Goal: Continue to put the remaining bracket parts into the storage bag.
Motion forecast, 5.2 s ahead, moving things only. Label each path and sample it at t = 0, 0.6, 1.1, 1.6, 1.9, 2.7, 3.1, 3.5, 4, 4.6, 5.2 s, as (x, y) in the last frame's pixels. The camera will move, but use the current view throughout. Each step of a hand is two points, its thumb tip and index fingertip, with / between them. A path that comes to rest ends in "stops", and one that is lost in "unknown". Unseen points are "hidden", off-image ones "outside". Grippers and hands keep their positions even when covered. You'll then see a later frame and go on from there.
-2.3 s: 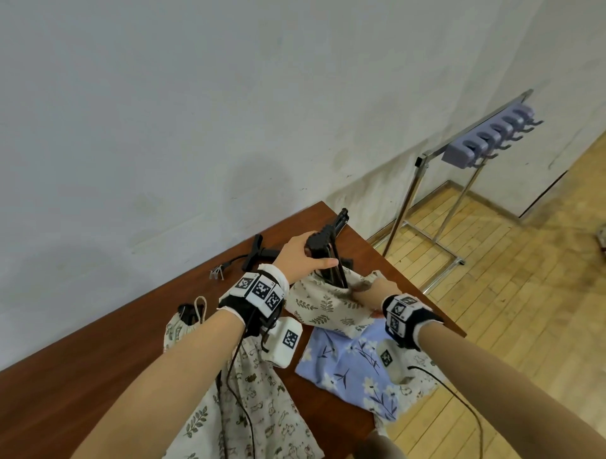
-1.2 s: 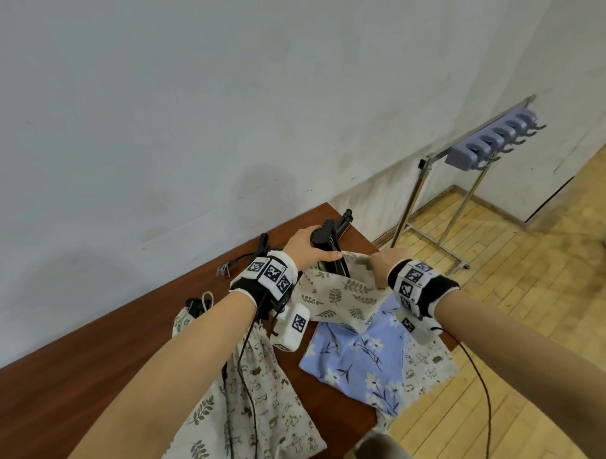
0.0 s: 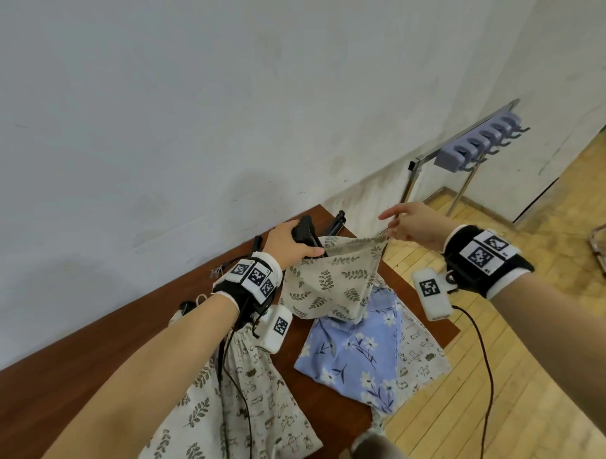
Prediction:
black hand pump: (309, 237) (332, 258) (334, 250) (327, 253) (330, 247) (339, 248) (339, 235) (329, 233) (334, 219) (245, 260) hidden
leaf-print drawstring bag: (333, 279) (334, 294) (323, 291) (319, 286) (324, 284) (343, 287) (338, 282) (334, 257) (323, 254) (253, 364) (255, 376)
left hand: (325, 248)/(309, 233) (315, 265)/(329, 248) (293, 246)/(290, 253) (290, 226)/(292, 238) (311, 196)/(305, 205) (350, 258)/(357, 218) (344, 244)/(345, 206) (337, 196)/(335, 197) (329, 178)/(338, 176) (230, 235)/(234, 234) (252, 289)/(253, 292)
right hand: (398, 238)/(379, 227) (322, 238)/(318, 226) (329, 230)/(328, 224) (321, 236)/(321, 232) (321, 233)/(320, 232) (346, 202)/(346, 202) (338, 173)/(339, 172) (360, 178)/(346, 158) (317, 288)/(320, 232) (259, 336)/(256, 327) (266, 330)/(273, 343)

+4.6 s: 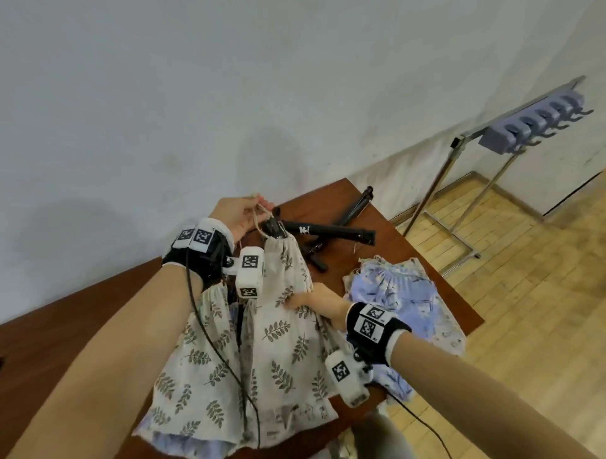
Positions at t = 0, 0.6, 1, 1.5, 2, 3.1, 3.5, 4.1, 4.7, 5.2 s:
leaf-print drawstring bag: (286, 336) (279, 347) (319, 328) stops
blue floral drawstring bag: (398, 305) (398, 305) (380, 325) (388, 322) (384, 328) (377, 330) stops
black hand pump with hose: (320, 230) (320, 230) (320, 230) (320, 230) (320, 230) (364, 147) (429, 139) (503, 190) (475, 207) (509, 152)
left hand: (260, 201)/(264, 201) (275, 259)/(275, 262) (348, 283)/(352, 284) (372, 271)/(370, 254) (369, 268)/(371, 266) (329, 209)/(334, 216) (359, 164)/(359, 160) (385, 151)/(382, 151) (406, 160)/(402, 156) (423, 179)/(418, 171)
right hand: (283, 307)/(280, 298) (287, 301)/(292, 314) (412, 271)/(411, 269) (411, 274)/(409, 274) (413, 271)/(417, 274) (372, 236)/(363, 220) (391, 269)/(373, 257) (413, 312)/(405, 291) (429, 312)/(419, 292) (419, 280)/(391, 260)

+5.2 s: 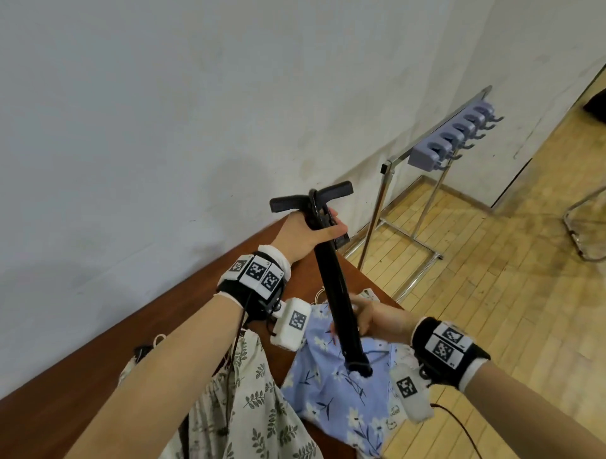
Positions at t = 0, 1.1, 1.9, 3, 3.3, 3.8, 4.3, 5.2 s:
black hand pump with hose: (336, 284) (382, 272) (391, 262) (380, 259) (380, 254) (374, 250) (370, 251) (368, 250)
left hand: (342, 228)/(337, 219) (333, 260)/(333, 267) (385, 256)/(387, 255) (357, 240)/(359, 240) (366, 243)/(374, 240) (345, 230)/(348, 236) stops
right hand: (360, 333)/(331, 311) (364, 264)/(366, 253) (384, 255)/(383, 239) (373, 249)/(361, 236) (363, 245)/(367, 235) (357, 242)/(360, 232) (353, 245)/(352, 232) (355, 239)/(354, 228)

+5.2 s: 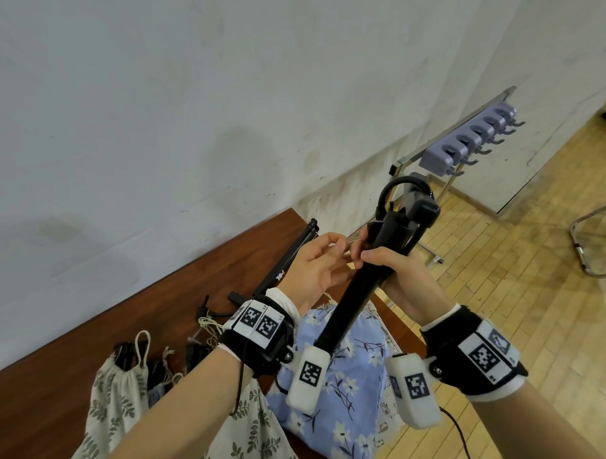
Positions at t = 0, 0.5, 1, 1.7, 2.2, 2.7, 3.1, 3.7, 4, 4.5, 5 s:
blue floral drawstring bag: (341, 388) (341, 388) (341, 388) (341, 388) (341, 388) (341, 388) (333, 377) (333, 324) (354, 225) (322, 286) (325, 281)
black hand pump with hose: (372, 273) (369, 270) (362, 284) (365, 289) (367, 288) (375, 322) (400, 317) (404, 300) (410, 286) (389, 386) (371, 392)
left hand: (343, 245)/(351, 251) (345, 247)/(347, 252) (336, 248)/(344, 253) (331, 251)/(334, 255) (331, 265)/(337, 273) (343, 285)/(343, 291) (317, 296)/(314, 294) (342, 249)/(343, 260) (348, 226)/(347, 242) (311, 370)/(306, 363) (309, 338)/(313, 309)
right hand: (358, 257)/(358, 243) (351, 261)/(354, 249) (344, 249)/(341, 250) (347, 249)/(348, 260) (339, 264)/(334, 253) (349, 280)/(339, 265) (376, 275)/(373, 266) (383, 262)/(378, 252) (384, 249)/(380, 238) (355, 346)/(358, 335) (329, 361)/(332, 356)

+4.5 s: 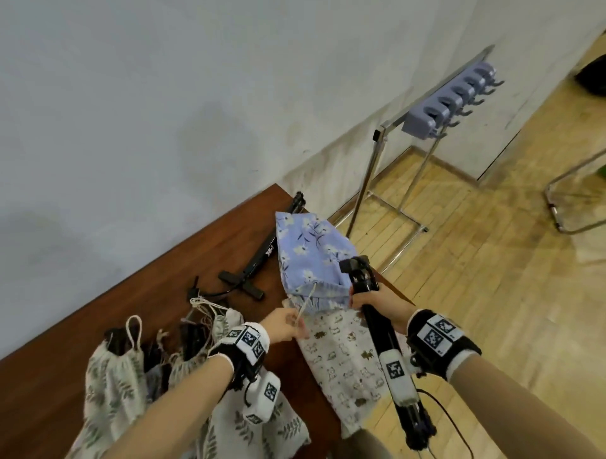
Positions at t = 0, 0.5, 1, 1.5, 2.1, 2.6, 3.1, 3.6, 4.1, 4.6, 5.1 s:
blue floral drawstring bag: (312, 257) (314, 250) (314, 245) (313, 236) (311, 246) (318, 272) (297, 273) (298, 285) (288, 278) (293, 276) (291, 273)
black hand pump with hose: (383, 343) (367, 351) (361, 336) (358, 337) (360, 354) (348, 303) (337, 253) (293, 244) (281, 220) (285, 209) (270, 224)
left hand: (308, 337)/(302, 331) (303, 307)/(305, 280) (308, 284)/(300, 287) (300, 253)/(292, 257) (317, 273)/(318, 276) (323, 296)/(314, 289) (296, 257)/(300, 255) (307, 235)/(295, 241) (294, 221)/(282, 224) (300, 211)/(289, 216) (285, 225)/(275, 211)
right hand: (349, 309)/(351, 299) (325, 326)/(327, 322) (329, 307)/(327, 303) (314, 324)/(317, 313) (325, 294)/(326, 291) unknown

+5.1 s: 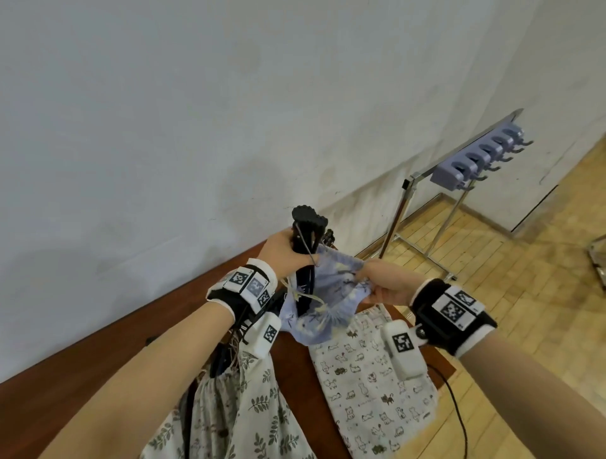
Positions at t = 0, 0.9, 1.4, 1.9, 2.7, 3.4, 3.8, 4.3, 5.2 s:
blue floral drawstring bag: (327, 298) (325, 323) (340, 373) (341, 342) (338, 369) (334, 369) (340, 366) (346, 361) (341, 356)
black hand pump with hose: (306, 256) (330, 273) (339, 302) (384, 275) (348, 303) (349, 292) (337, 306) (344, 298) (352, 295)
left hand: (319, 258)/(311, 245) (335, 280)/(341, 259) (325, 322)/(327, 298) (308, 278)/(308, 285) (360, 301)/(353, 272) (360, 294)/(354, 266) (346, 293)/(342, 267) (357, 307)/(354, 278) (341, 288)/(349, 260)
right hand: (353, 284)/(345, 281) (353, 307)/(347, 245) (342, 317)/(335, 283) (364, 283)/(377, 276) (371, 320)/(367, 309) (338, 327)/(350, 348) (398, 370)/(384, 357) (403, 296)/(397, 272) (342, 277)/(339, 264)

